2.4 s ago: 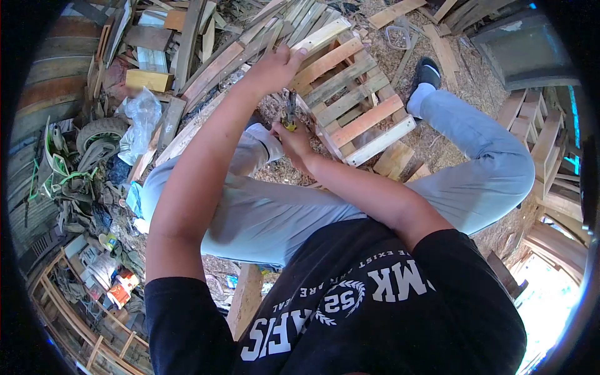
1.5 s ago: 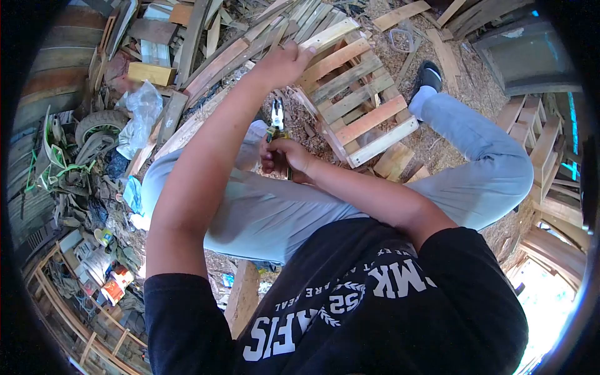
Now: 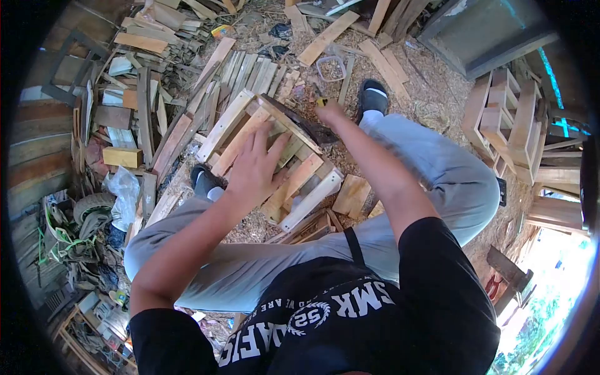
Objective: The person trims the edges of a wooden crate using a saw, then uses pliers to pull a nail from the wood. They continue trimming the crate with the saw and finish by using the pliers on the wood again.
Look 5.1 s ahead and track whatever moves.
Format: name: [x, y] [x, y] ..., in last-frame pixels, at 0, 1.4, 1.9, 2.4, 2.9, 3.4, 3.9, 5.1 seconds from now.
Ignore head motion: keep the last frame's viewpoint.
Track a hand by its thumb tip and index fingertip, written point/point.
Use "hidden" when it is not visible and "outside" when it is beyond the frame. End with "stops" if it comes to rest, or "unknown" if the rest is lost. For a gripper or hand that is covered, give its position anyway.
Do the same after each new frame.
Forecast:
slatted wooden crate: [270, 161] [229, 137] [222, 125] [231, 120] [224, 128] [233, 142] [228, 148] [228, 133]
dark hand saw: [302, 124] [341, 115] [329, 152] [332, 165] [357, 195] [319, 223] [298, 233] [301, 178]
left hand: [282, 170]/[287, 134] [219, 134]/[198, 101] [215, 123]/[208, 100] [217, 138]/[208, 122] [237, 140]/[220, 135] [244, 151]/[229, 150] [237, 124]/[212, 112] [248, 114]/[222, 102]
right hand: [314, 109]/[324, 109] [354, 113]/[355, 116] [350, 165]/[349, 162] [350, 187]/[347, 177] [363, 229]/[363, 200] [340, 259]/[330, 232] [314, 255]/[307, 231] [318, 216]/[322, 180]

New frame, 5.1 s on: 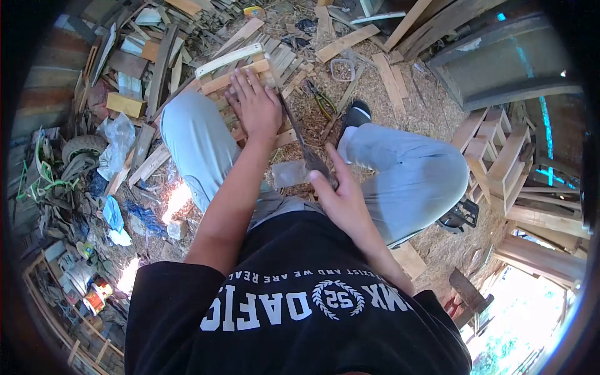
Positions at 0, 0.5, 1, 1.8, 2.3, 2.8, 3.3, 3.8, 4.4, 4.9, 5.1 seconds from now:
slatted wooden crate: [246, 98] [254, 95] [256, 96] [255, 96] [253, 95] [253, 95] [253, 94] [253, 94] [256, 97] [261, 93] [262, 92]
dark hand saw: [304, 145] [302, 147] [311, 146] [308, 139] [298, 132] [304, 134] [307, 149] [301, 130] [312, 147] [307, 131] [312, 137]
right hand: [314, 176]/[322, 150] [304, 173]/[313, 155] [315, 171]/[319, 156] [310, 168]/[315, 154] [299, 164]/[305, 151] [307, 161]/[311, 147] [312, 181]/[315, 165] [303, 160]/[307, 147] [315, 171]/[318, 156] [308, 153]/[312, 141] [315, 167]/[320, 152]

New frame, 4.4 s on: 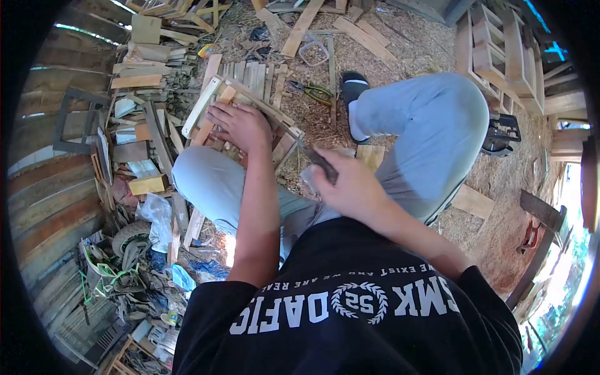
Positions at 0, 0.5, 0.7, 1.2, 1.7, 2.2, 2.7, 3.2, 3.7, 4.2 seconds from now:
slatted wooden crate: [242, 126] [244, 120] [244, 119] [248, 121] [249, 115] [253, 114] [250, 115] [251, 119] [241, 100] [232, 101]
dark hand saw: [302, 148] [294, 133] [299, 138] [310, 132] [317, 133] [312, 126] [304, 118] [306, 134] [271, 86] [269, 89]
left hand: [239, 105]/[215, 103] [246, 101]/[221, 97] [244, 98]/[220, 96] [247, 97]/[221, 94] [252, 95]/[226, 91] [255, 95]/[229, 91] [249, 95]/[225, 91] [251, 101]/[228, 93] [246, 96]/[218, 96] [252, 92]/[218, 93]
right hand: [315, 169]/[314, 152] [304, 155]/[306, 140] [314, 165]/[316, 147] [326, 153]/[321, 144] [335, 155]/[331, 139] [328, 150]/[327, 137] [320, 138]/[321, 129] [314, 170]/[319, 138] [273, 120]/[287, 95] [273, 108]/[289, 100]

